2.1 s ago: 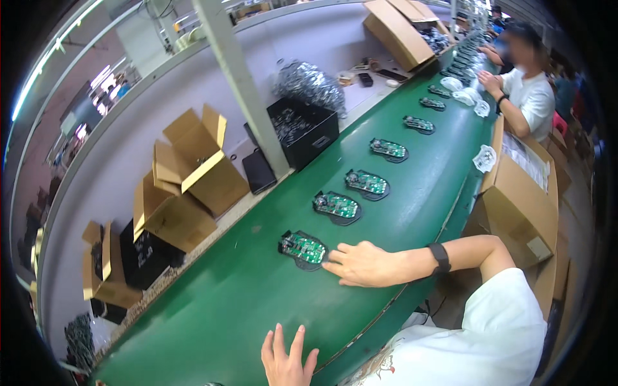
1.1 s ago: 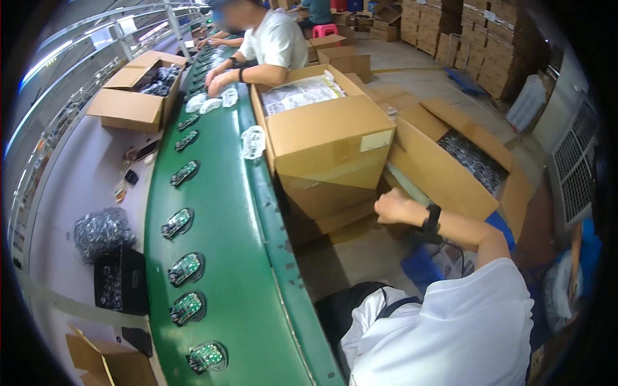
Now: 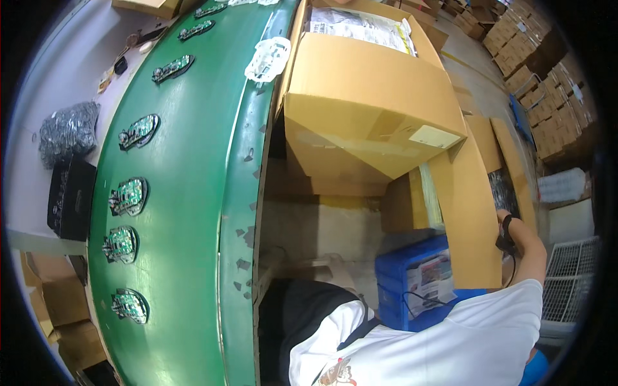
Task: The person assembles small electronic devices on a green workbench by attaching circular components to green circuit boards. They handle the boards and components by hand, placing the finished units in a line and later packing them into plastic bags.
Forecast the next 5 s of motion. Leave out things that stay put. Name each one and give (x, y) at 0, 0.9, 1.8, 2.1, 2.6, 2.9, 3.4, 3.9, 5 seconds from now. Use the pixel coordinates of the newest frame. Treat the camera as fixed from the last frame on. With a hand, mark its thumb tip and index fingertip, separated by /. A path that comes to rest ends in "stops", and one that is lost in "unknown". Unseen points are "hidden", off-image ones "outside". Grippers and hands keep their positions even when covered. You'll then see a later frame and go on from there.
clear plastic bag of parts: hidden hidden hidden hidden hidden hidden hidden (498, 201) outside
right hand: (488, 215)/(489, 221) (489, 226)/(492, 229) (490, 242)/(494, 243) (488, 244)/(492, 244) (479, 248)/(484, 248) (478, 249)/(482, 248) (484, 212)/(493, 205) (490, 190)/(497, 183) (187, 385)/(170, 371)

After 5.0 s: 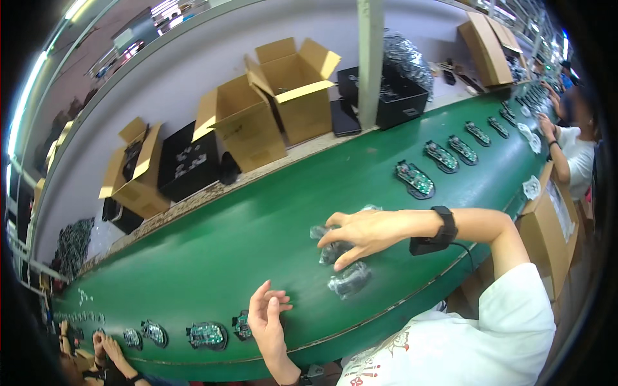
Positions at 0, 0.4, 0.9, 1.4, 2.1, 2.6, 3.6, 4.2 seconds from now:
clear plastic bag of parts: (370, 212) (366, 222) (377, 239) (373, 244) (373, 237) (384, 262) (379, 237) (417, 225)
clear plastic bag of parts: (350, 280) (350, 280) (345, 260) (337, 220) stops
clear plastic bag of parts: (331, 243) (336, 209) stops
left hand: (274, 296)/(267, 281) (298, 291)/(285, 271) (372, 285)/(366, 260) (388, 255)/(352, 211) (348, 244)/(355, 243) (379, 252)/(361, 229) (358, 243)/(357, 218) (345, 251)/(328, 209)
right hand: (339, 269)/(326, 245) (378, 238)/(364, 216) (377, 253)/(376, 235) (367, 242)/(375, 232) (382, 221)/(371, 197) (382, 246)/(374, 235) (402, 218)/(394, 205) (414, 197)/(408, 192)

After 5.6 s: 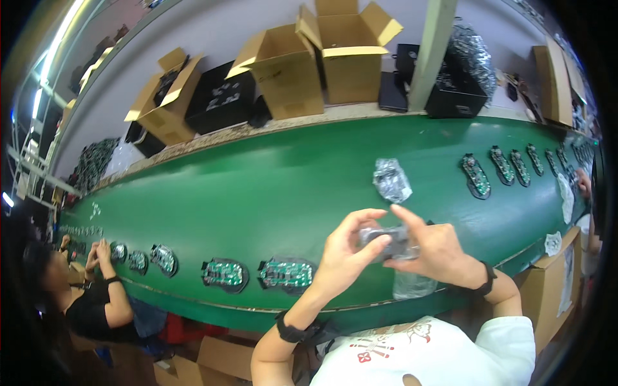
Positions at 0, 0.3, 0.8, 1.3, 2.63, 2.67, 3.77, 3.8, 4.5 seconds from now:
clear plastic bag of parts: (413, 283) (407, 279) (436, 279) (411, 282) (418, 259) (419, 258) (433, 229) (432, 230) (429, 268)
clear plastic bag of parts: (384, 242) (378, 248) (392, 233) (384, 238) (384, 236) (389, 232) (452, 194) (451, 193) (439, 256)
clear plastic bag of parts: (391, 180) (391, 180) (391, 180) (391, 180) (391, 180) (391, 180) (402, 176) (401, 176) (380, 217)
left hand: (386, 239)/(381, 212) (375, 242)/(370, 212) (379, 265)/(377, 238) (370, 250)/(371, 233) (363, 240)/(365, 232) (361, 240)/(364, 231) (308, 234)/(307, 207) (307, 235)/(306, 208) (346, 226)/(349, 192)
right hand: (388, 261)/(392, 209) (389, 262)/(375, 227) (398, 226)/(408, 248) (385, 242)/(378, 227) (402, 234)/(405, 226) (404, 234)/(408, 226) (393, 198)/(413, 185) (395, 197)/(414, 186) (391, 231)/(381, 217)

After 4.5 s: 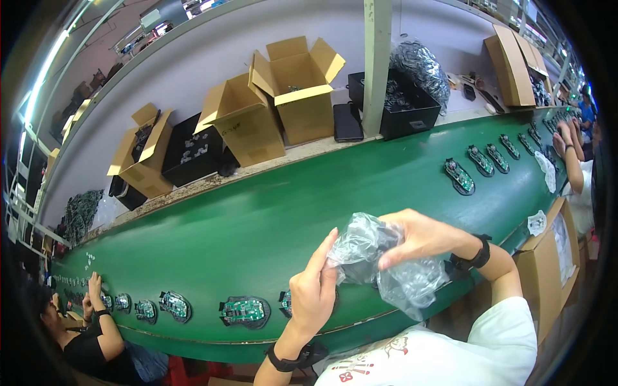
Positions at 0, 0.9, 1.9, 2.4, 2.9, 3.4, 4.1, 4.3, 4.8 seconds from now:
clear plastic bag of parts: (413, 285) (411, 280) (451, 231) (449, 236) (354, 293) (286, 289) (304, 273) (301, 276) (311, 275)
clear plastic bag of parts: (413, 285) (411, 280) (451, 231) (449, 236) (354, 293) (286, 289) (304, 273) (301, 276) (311, 275)
clear plastic bag of parts: (362, 248) (358, 261) (403, 237) (396, 232) (348, 294) (281, 289) (303, 273) (302, 275) (312, 273)
black plastic part: (418, 253) (418, 253) (418, 253) (418, 253) (418, 253) (429, 235) (487, 211) stops
black plastic part: (428, 230) (428, 230) (428, 230) (428, 230) (428, 230) (444, 227) (486, 201) stops
black plastic part: (384, 271) (384, 271) (384, 271) (384, 271) (384, 271) (408, 247) (487, 214) stops
black plastic part: (395, 228) (395, 228) (395, 228) (395, 228) (395, 228) (426, 222) (486, 207) stops
left hand: (334, 260)/(332, 230) (348, 259)/(349, 249) (358, 256)/(356, 250) (352, 254)/(350, 249) (366, 271)/(352, 233) (276, 282)/(279, 271) (298, 262)/(288, 241) (294, 268)/(296, 252) (291, 273)/(292, 253)
right hand: (374, 261)/(364, 247) (379, 268)/(373, 252) (437, 204)/(432, 194) (436, 206)/(425, 196) (343, 294)/(325, 271) (397, 266)/(384, 248) (376, 254)/(363, 237) (329, 274)/(308, 246) (331, 242)/(327, 243)

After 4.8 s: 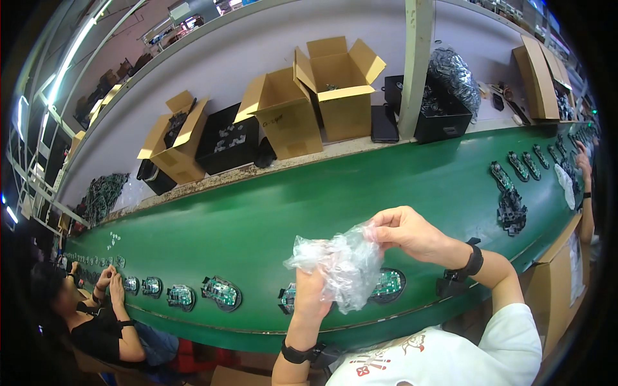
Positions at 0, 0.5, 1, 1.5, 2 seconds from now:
clear plastic bag of parts: (343, 266) (353, 268) (362, 263) (395, 285) (377, 260)
clear plastic bag of parts: (343, 266) (353, 268) (362, 263) (395, 285) (377, 260)
clear plastic bag of parts: (343, 266) (353, 268) (362, 263) (384, 263) (377, 260)
left hand: (322, 263)/(325, 243) (338, 255)/(330, 227) (334, 248)/(332, 238) (383, 267)/(388, 247) (359, 264)/(364, 249)
right hand: (366, 233)/(361, 236) (362, 261)/(353, 244) (366, 238)/(359, 233) (360, 218)/(374, 214) (359, 234)/(355, 246)

